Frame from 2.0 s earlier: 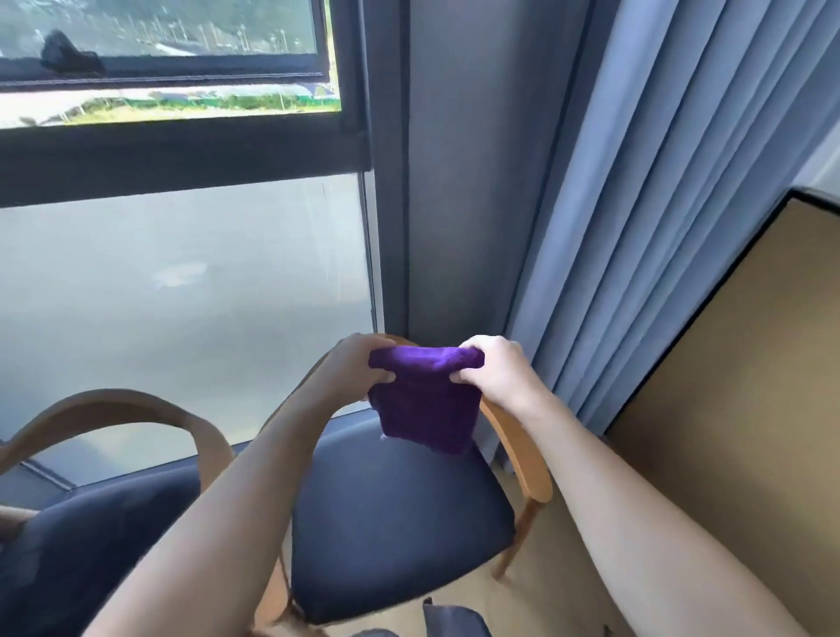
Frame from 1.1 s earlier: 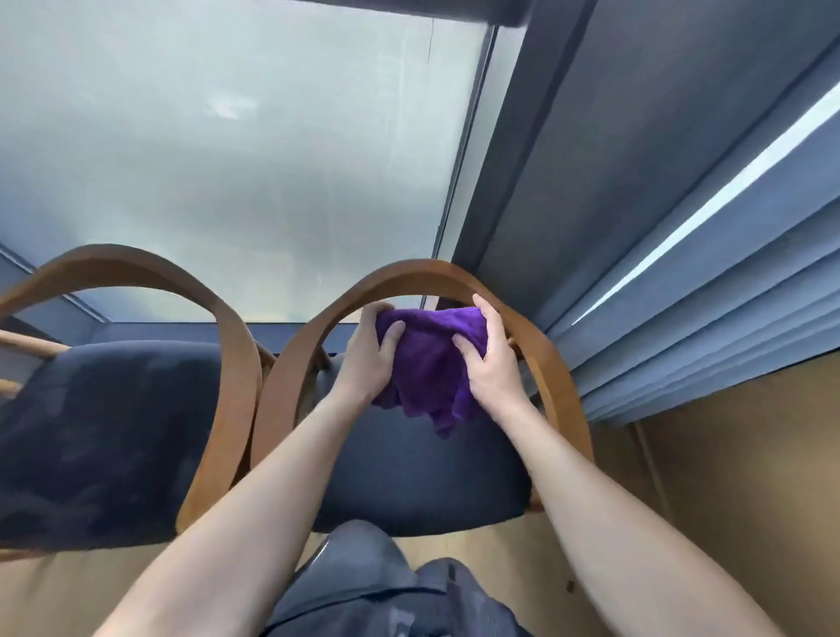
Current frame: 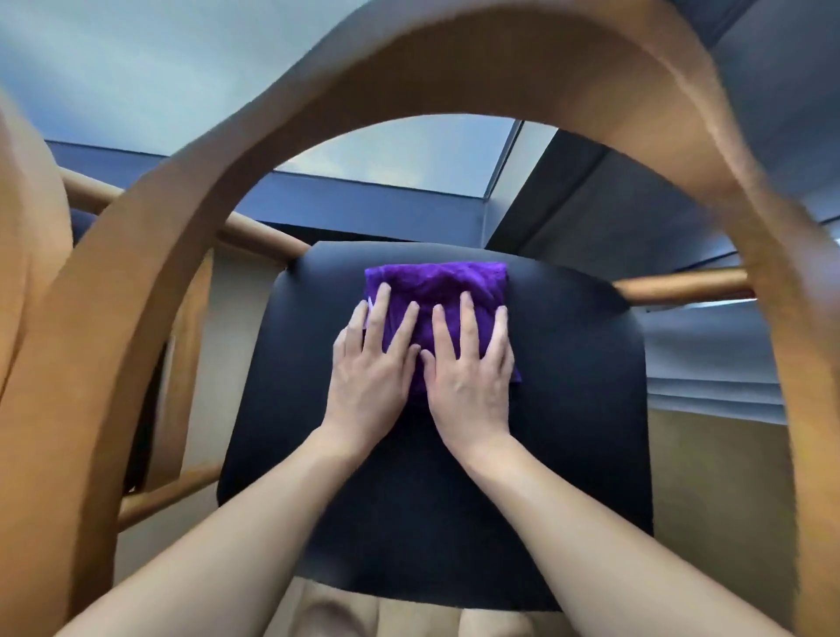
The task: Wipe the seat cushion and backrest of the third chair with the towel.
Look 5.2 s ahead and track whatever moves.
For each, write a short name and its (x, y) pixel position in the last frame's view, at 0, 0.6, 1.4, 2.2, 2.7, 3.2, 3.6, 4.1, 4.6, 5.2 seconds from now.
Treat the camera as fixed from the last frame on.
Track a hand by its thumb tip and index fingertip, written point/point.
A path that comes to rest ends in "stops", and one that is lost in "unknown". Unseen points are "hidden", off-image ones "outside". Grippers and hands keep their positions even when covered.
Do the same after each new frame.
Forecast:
purple towel: (437, 315) (405, 284) (379, 288) (372, 256) (515, 304) (569, 317) (429, 282) (366, 279) (313, 322) (311, 316)
left hand: (409, 347)/(407, 311) (390, 285)/(386, 246) (328, 283)/(309, 251) (359, 346)/(350, 292) (460, 363)/(471, 315) (467, 365)/(470, 321) (398, 368)/(388, 326) (350, 371)/(341, 336) (334, 435)/(302, 402) (335, 444)/(301, 411)
right hand: (428, 350)/(443, 313) (417, 271)/(417, 246) (362, 250)/(375, 243) (324, 251)/(344, 239) (498, 274)/(512, 254) (550, 276)/(573, 262) (395, 269)/(407, 255) (330, 274)/(346, 262) (281, 340)/(281, 318) (249, 304)/(260, 284)

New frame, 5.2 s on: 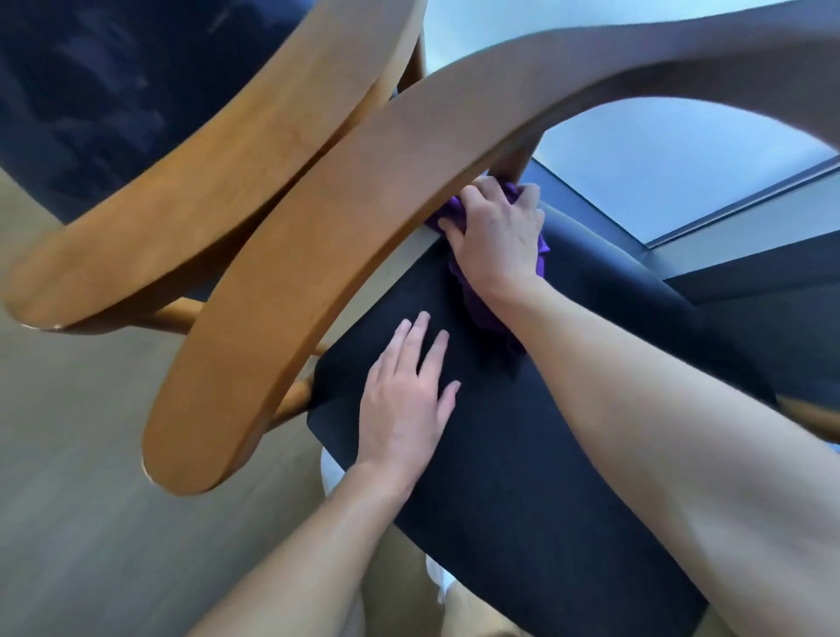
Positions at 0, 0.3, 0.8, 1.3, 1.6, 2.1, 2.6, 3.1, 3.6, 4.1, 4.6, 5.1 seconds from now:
purple towel: (491, 256) (454, 280) (428, 384) (485, 376) (500, 361) (493, 354) (492, 282) (522, 376) (647, 393) (650, 396) (621, 413) (556, 513)
left hand: (447, 383)/(433, 335) (422, 403)/(410, 356) (417, 332)/(388, 344) (442, 310)/(414, 311) (495, 333)/(502, 304) (476, 340)/(482, 318) (473, 266)/(473, 248) (505, 360)/(503, 357) (641, 384)/(645, 369) (578, 348)/(607, 311) (522, 358)/(568, 326) (525, 358)/(577, 329)
right hand: (449, 212)/(463, 201) (417, 275)/(426, 257) (454, 328)/(489, 325) (548, 331)/(550, 320) (511, 339)/(516, 315) (506, 341)/(506, 319) (502, 267)/(516, 252) (549, 369)/(550, 357) (670, 409)/(683, 390) (614, 341)/(654, 329) (614, 379)/(633, 372) (547, 498)/(554, 497)

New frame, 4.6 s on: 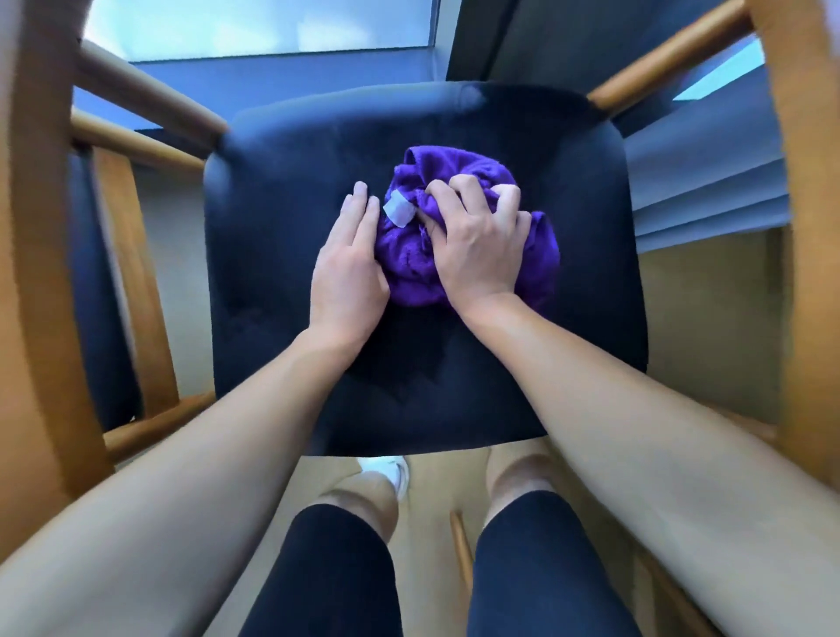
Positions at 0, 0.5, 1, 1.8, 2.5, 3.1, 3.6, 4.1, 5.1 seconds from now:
purple towel: (462, 230) (470, 349) (573, 193) (543, 255) (529, 342) (566, 402) (566, 316) (560, 305) (607, 298)
left hand: (351, 259)/(364, 199) (352, 257)/(371, 196) (502, 189)/(520, 153) (508, 192)/(526, 165) (558, 321)/(529, 298) (579, 390)/(588, 356) (533, 328)/(561, 297) (534, 299)/(558, 286) (596, 311)/(611, 287)
right hand: (432, 209)/(444, 188) (452, 346)/(464, 338) (597, 127)/(611, 119) (524, 238)/(554, 228) (558, 325)/(585, 333) (649, 390)/(647, 366) (547, 344)/(590, 321) (568, 311)/(589, 296) (609, 326)/(633, 300)

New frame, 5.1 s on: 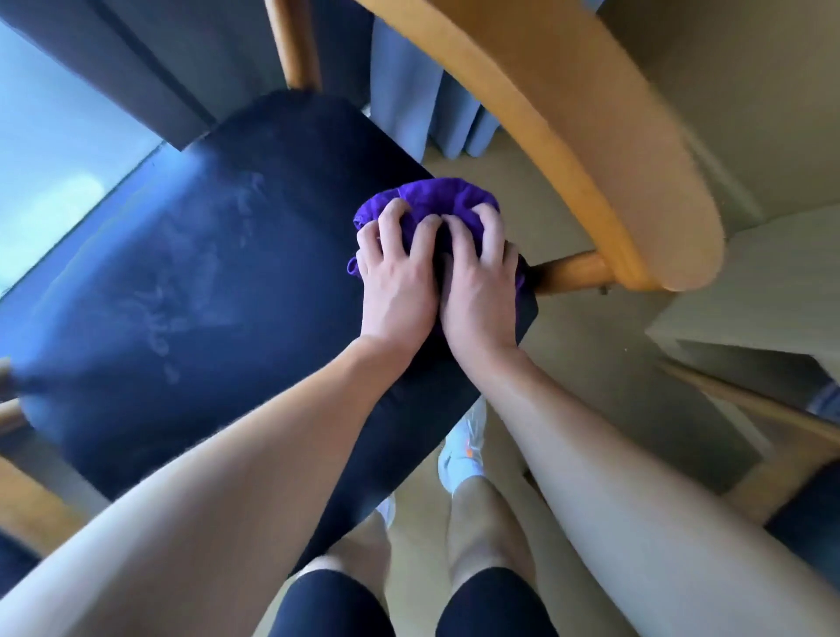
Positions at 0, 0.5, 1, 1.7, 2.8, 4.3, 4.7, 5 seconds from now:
purple towel: (433, 236) (501, 349) (498, 340) (396, 456) (354, 393) (239, 458) (146, 345) (188, 313)
left hand: (435, 254)/(430, 224) (504, 359)/(523, 337) (495, 342)/(507, 324) (379, 474)/(389, 456) (330, 379)/(345, 335) (202, 444)/(203, 420) (82, 327)/(52, 292) (185, 334)/(143, 293)
right hand: (455, 258)/(453, 221) (516, 378)/(534, 355) (511, 349)/(535, 327) (399, 474)/(428, 445) (366, 402)/(392, 354) (248, 429)/(220, 403) (155, 299)/(111, 267) (193, 323)/(166, 255)

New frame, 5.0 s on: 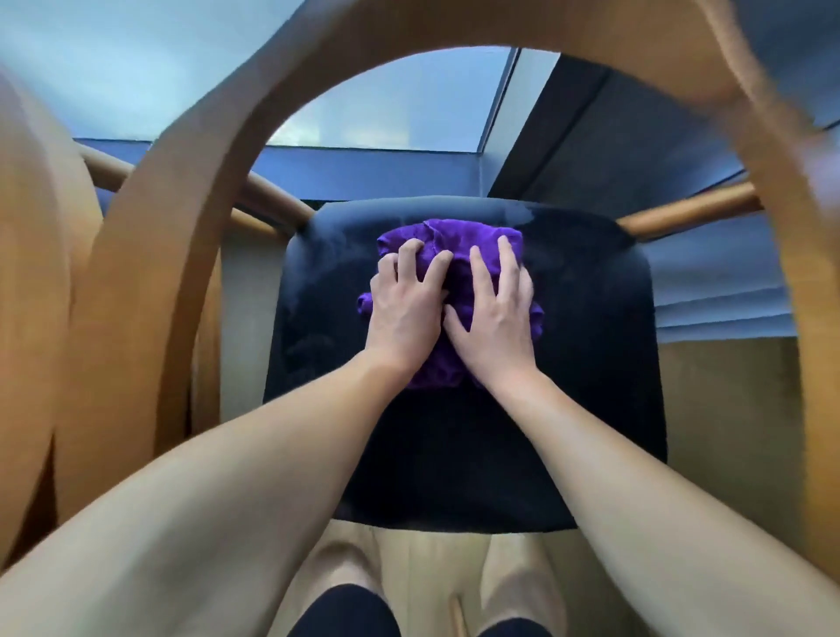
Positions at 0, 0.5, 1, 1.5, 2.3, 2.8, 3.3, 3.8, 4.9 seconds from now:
purple towel: (450, 296) (420, 296) (318, 295) (291, 363) (325, 491) (380, 538) (357, 449) (375, 469) (464, 286)
left hand: (432, 303)/(439, 260) (416, 307)/(408, 282) (289, 304)/(261, 282) (285, 397)/(261, 382) (335, 523)/(315, 508) (393, 591)/(369, 566) (361, 465)/(334, 441) (373, 489)/(353, 469) (451, 294)/(444, 261)
right hand: (450, 305)/(477, 255) (429, 298)/(424, 267) (292, 296)/(268, 262) (279, 377)/(268, 358) (324, 510)/(304, 504) (380, 556)/(357, 554) (376, 455)/(342, 417) (393, 470)/(369, 451) (471, 299)/(465, 253)

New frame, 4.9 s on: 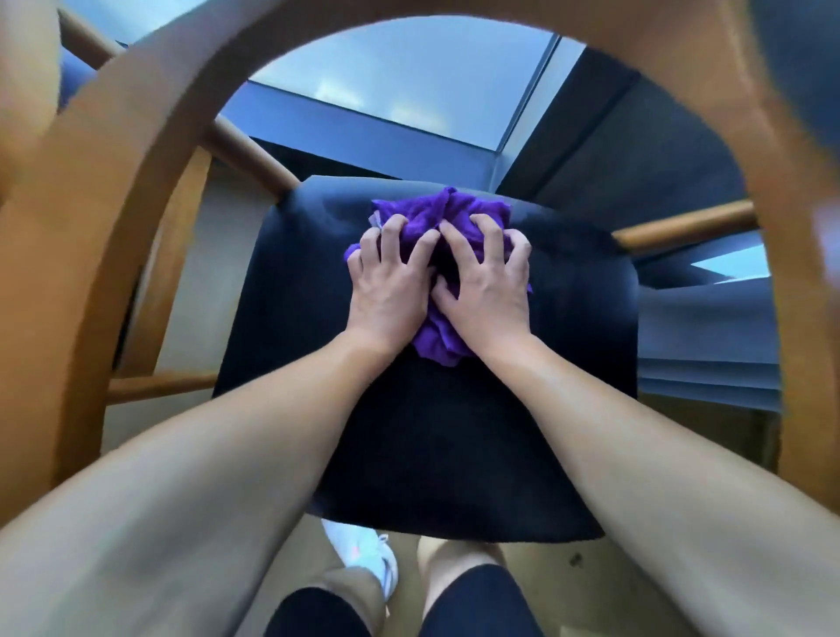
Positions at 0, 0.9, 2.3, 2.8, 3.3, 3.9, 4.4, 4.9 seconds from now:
purple towel: (440, 263) (417, 446) hidden hidden hidden hidden outside outside
left hand: (424, 267)/(425, 232) (383, 460)/(400, 429) unknown
right hand: (443, 277)/(449, 229) (424, 463)/(423, 436) unknown

